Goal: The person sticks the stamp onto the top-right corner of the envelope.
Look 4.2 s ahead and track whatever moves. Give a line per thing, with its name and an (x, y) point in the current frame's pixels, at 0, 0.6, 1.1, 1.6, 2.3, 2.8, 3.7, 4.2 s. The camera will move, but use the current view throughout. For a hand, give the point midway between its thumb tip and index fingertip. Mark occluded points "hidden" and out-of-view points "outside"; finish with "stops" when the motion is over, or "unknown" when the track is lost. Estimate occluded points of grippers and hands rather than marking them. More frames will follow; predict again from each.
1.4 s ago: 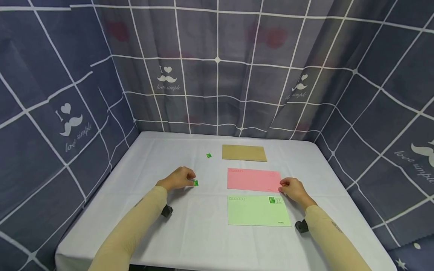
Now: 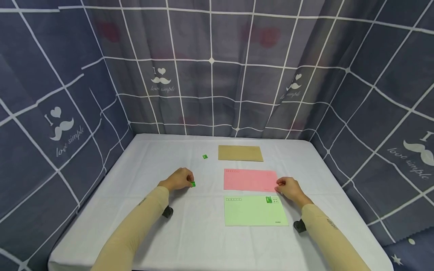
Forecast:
small green postage stamp: (193, 184) (192, 185) (193, 185) (195, 184) (206, 179) (213, 176) (220, 174) (231, 173)
left hand: (189, 186) (189, 185) (190, 185) (193, 182) (204, 178) (210, 175) (219, 173) (229, 171)

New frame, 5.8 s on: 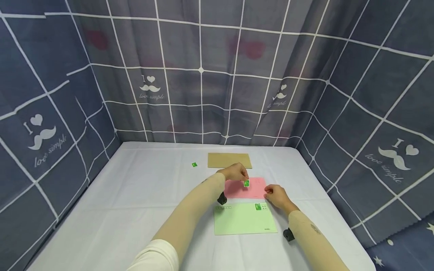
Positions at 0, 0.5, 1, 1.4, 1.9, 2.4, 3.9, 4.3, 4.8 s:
left hand: (245, 182) (249, 181) (252, 181) (254, 180) (253, 180) (252, 179) (254, 187) (255, 190) (254, 191)

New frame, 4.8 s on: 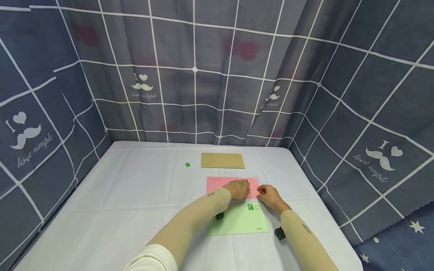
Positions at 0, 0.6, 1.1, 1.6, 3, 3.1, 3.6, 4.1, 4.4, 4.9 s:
left hand: (247, 191) (247, 189) (243, 183) (226, 173) (186, 167) stops

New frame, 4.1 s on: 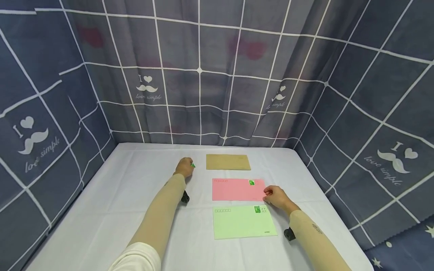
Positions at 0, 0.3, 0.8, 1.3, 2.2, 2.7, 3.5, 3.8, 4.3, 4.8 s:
right hand: (264, 198) (264, 198) (264, 199) (265, 191) (253, 173) (250, 170) (247, 170) (247, 171) (247, 172) (248, 167)

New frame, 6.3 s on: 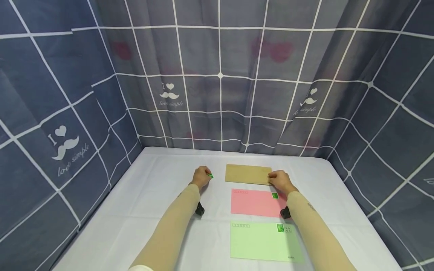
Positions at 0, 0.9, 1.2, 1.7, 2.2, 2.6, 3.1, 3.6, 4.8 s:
small green postage stamp: (211, 176) (210, 176) (213, 174) (220, 170) (229, 169) (237, 170) (246, 170) (256, 173) (264, 175)
left hand: (208, 178) (209, 179) (210, 176) (217, 171) (226, 171) (234, 172) (242, 173) (253, 175) (261, 178)

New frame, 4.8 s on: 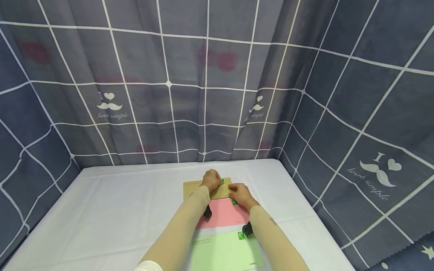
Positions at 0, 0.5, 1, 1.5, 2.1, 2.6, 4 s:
left hand: (219, 185) (221, 181) (220, 181) (220, 188) (222, 190) (221, 193) (215, 191)

